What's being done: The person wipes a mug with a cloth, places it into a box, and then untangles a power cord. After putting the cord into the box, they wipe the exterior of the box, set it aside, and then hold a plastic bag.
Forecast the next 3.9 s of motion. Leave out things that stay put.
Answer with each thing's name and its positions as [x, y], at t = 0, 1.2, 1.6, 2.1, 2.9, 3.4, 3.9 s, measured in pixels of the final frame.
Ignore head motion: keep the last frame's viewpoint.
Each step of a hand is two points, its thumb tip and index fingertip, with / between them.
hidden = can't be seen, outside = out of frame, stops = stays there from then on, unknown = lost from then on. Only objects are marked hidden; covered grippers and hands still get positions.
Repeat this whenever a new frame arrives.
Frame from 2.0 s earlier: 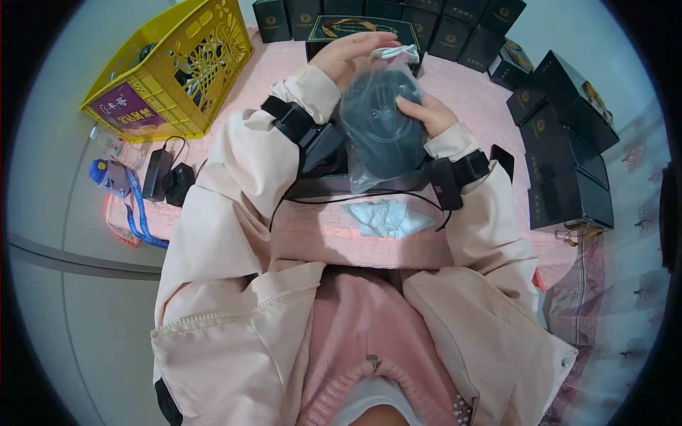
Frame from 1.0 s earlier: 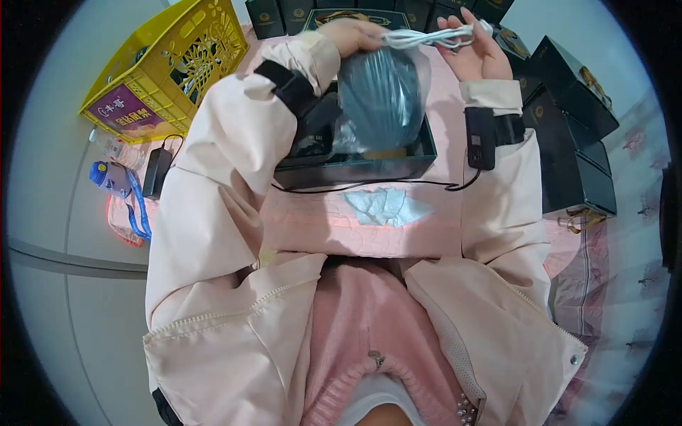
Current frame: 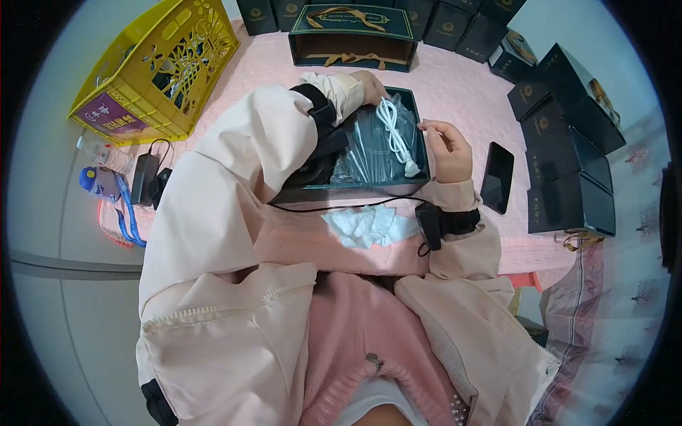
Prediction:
dark green mug warmer in plastic bag: [377, 143] [392, 99] stops
open dark green box holding a mug: [347, 155] [334, 146] [391, 110] [391, 90] [359, 106] stops
white wiping cloth: [371, 227] [371, 227] [371, 227] [371, 227] [347, 231] [350, 236] [345, 230]
left hand: [383, 105]/[389, 101] [234, 147]/[234, 132] [209, 177]/[209, 166] [225, 170]/[224, 161] [246, 205]/[240, 190] [220, 227]/[214, 225] [185, 212]/[175, 208]
right hand: [431, 132]/[423, 126] [372, 197]/[368, 176] [424, 143]/[436, 139] [423, 126]/[436, 122] [363, 246]/[355, 225] [361, 240]/[365, 233] [351, 236]/[355, 228]

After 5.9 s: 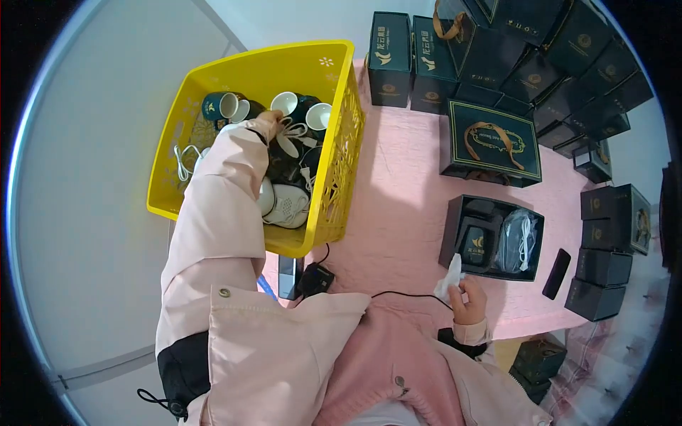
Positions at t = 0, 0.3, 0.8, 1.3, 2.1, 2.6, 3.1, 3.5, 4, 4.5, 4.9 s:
white wiping cloth: [451, 277] [443, 290] [470, 257] [398, 261] [428, 293] [417, 307] [430, 287] [394, 329] [378, 338] [401, 322] [436, 308]
bundled white power cord: [292, 134] [266, 125] [309, 131] [421, 282] [377, 309] [382, 325] [377, 325] [364, 301] [363, 293] [374, 310] [396, 323]
left hand: [281, 128]/[279, 122] [260, 114]/[258, 113] [289, 139]/[305, 138] [394, 326]/[395, 317] [355, 318]/[374, 319] [366, 332]/[382, 334] [362, 329]/[379, 336] [353, 314]/[374, 310] [352, 305]/[369, 308] [358, 316]/[371, 330] [382, 348]/[380, 347]
right hand: [452, 288]/[458, 289] [445, 301]/[451, 299] [488, 263]/[477, 249] [433, 266]/[425, 241] [445, 297]/[443, 267] [419, 302]/[416, 290] [439, 284]/[440, 264] [397, 311]/[394, 302] [376, 322]/[374, 322] [412, 300]/[409, 289] [427, 295]/[435, 286]

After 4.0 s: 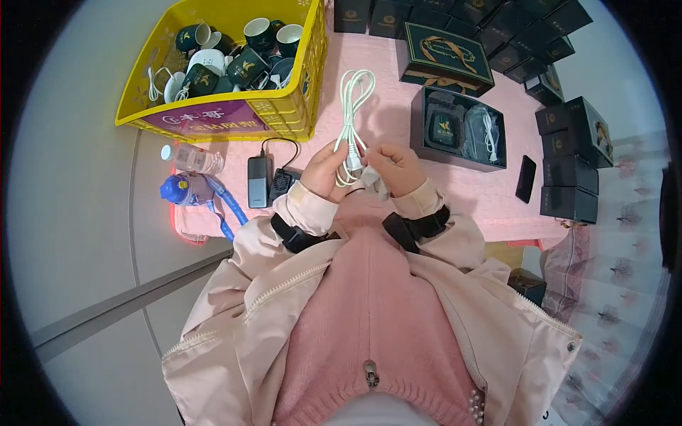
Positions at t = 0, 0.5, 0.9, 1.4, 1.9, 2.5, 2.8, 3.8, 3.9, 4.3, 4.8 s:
white wiping cloth: [374, 180] [395, 151] [427, 129] [434, 116] [429, 120] [422, 130] [385, 162] [378, 176] [375, 176] [376, 173] [377, 185]
bundled white power cord: [352, 126] [366, 138] [391, 153] [399, 155] [393, 157] [374, 120] [370, 115] [380, 116] [382, 112] [381, 112] [357, 128]
left hand: [341, 141]/[359, 144] [350, 142]/[366, 163] [382, 181]/[378, 187] [389, 188]/[390, 187] [386, 173]/[400, 175] [364, 148]/[377, 149] [355, 143]/[370, 141] [366, 151]/[368, 148] [364, 151]/[365, 148] [356, 149]/[362, 144] [352, 136]/[366, 138]
right hand: [369, 158]/[366, 165] [402, 124]/[396, 117] [415, 123]/[420, 110] [433, 112]/[433, 100] [428, 113]/[425, 105] [426, 122]/[429, 113] [366, 156]/[374, 145] [379, 141]/[375, 137] [374, 143]/[371, 137] [376, 145]/[372, 139] [364, 176]/[366, 168]

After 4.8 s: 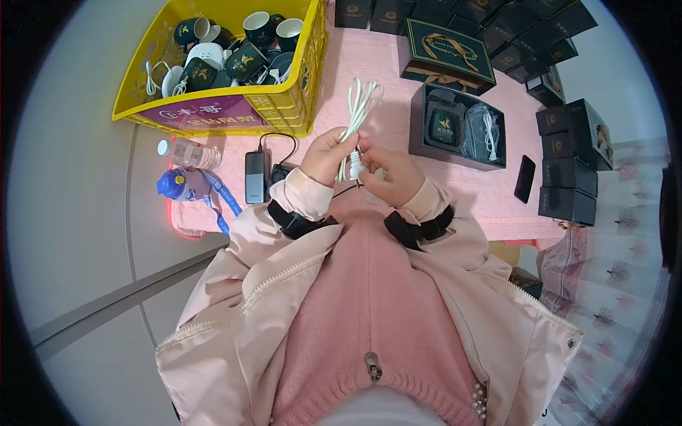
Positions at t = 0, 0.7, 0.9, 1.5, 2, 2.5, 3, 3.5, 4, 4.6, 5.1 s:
white wiping cloth: [375, 183] [369, 186] [369, 186] [366, 191] [370, 197] [395, 155] [407, 151] [406, 144] [422, 122] [424, 113] [417, 122]
bundled white power cord: [356, 126] [349, 127] [348, 127] [346, 131] [345, 131] [361, 150] [365, 148] [379, 153] [383, 157] [390, 153] [388, 158]
left hand: [351, 134]/[366, 136] [338, 131]/[357, 128] [338, 132]/[356, 128] [337, 131]/[353, 126] [335, 128]/[355, 124] [348, 142]/[374, 149] [354, 143]/[376, 152] [367, 154]/[384, 165] [378, 179]/[391, 162] [386, 169]/[386, 172] [393, 159]/[396, 168]
right hand: [362, 174]/[364, 166] [352, 187]/[362, 178] [352, 187]/[363, 178] [355, 191]/[360, 183] [355, 192]/[358, 186] [392, 123]/[383, 117] [407, 122]/[396, 114] [409, 129]/[405, 128] [407, 120]/[409, 115] [413, 110]/[414, 100] [396, 113]/[404, 116]

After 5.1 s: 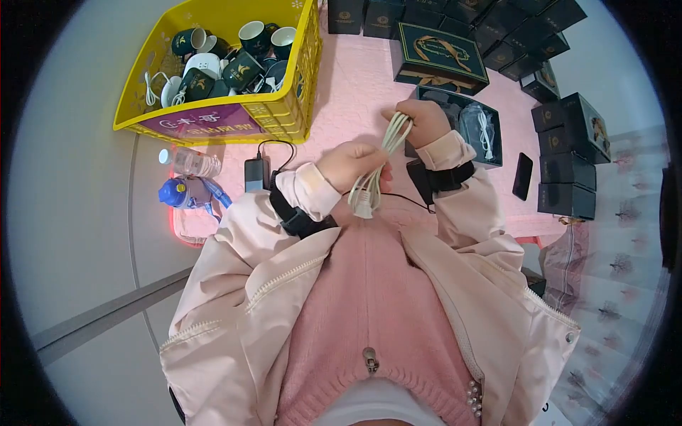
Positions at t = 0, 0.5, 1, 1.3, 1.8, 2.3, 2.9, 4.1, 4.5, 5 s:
white wiping cloth: [409, 123] [402, 133] [395, 144] [387, 140] [373, 133] [400, 122] [369, 143] [408, 138] [422, 151] [411, 177]
bundled white power cord: [382, 160] [382, 148] [378, 148] [383, 151] [389, 150] [366, 113] [322, 103] [362, 115] [391, 128] [382, 141]
left hand: [386, 160]/[390, 168] [384, 162]/[386, 163] [381, 155]/[386, 156] [383, 165]/[388, 163] [384, 157]/[391, 170] [355, 130]/[368, 141] [327, 112]/[341, 113] [362, 122]/[377, 120] [394, 136]/[409, 139] [384, 151]/[393, 153]
right hand: [389, 116]/[396, 118] [399, 109]/[400, 109] [387, 111]/[387, 107] [377, 120]/[383, 123] [393, 110]/[394, 110] [420, 100]/[404, 95] [364, 158]/[356, 135] [402, 147]/[406, 130] [420, 158]/[422, 141] [422, 175]/[417, 162]

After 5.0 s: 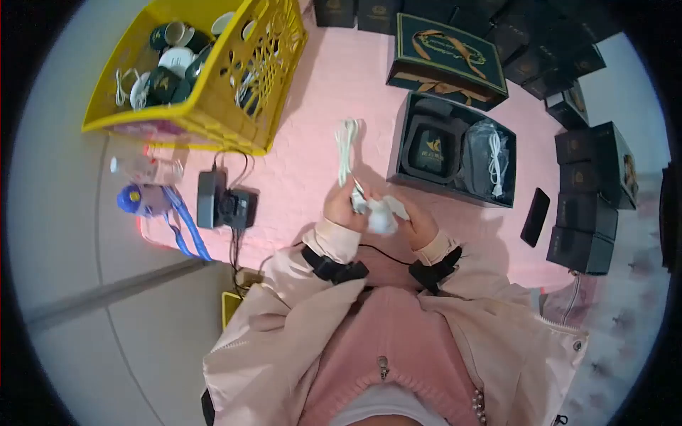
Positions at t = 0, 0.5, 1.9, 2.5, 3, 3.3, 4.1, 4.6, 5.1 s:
white wiping cloth: [385, 214] [402, 217] [469, 202] [476, 216] [479, 218] [457, 217] [458, 222] stops
bundled white power cord: [347, 163] [349, 181] [453, 204] [460, 222] [463, 224] [452, 202] [451, 208] [454, 210] [456, 211]
left hand: [349, 177]/[360, 181] [340, 177]/[351, 186] [448, 209]/[457, 218] [453, 219]/[458, 235] [456, 223]/[462, 233] [448, 220]/[450, 209] [445, 216]/[447, 210] [444, 211]/[447, 216] [451, 220]/[447, 216]
right hand: [400, 213]/[396, 194] [409, 212]/[410, 195] [462, 204]/[459, 186] [470, 213]/[465, 199] [476, 212]/[465, 199] [447, 216]/[444, 203] [454, 219]/[447, 192] stops

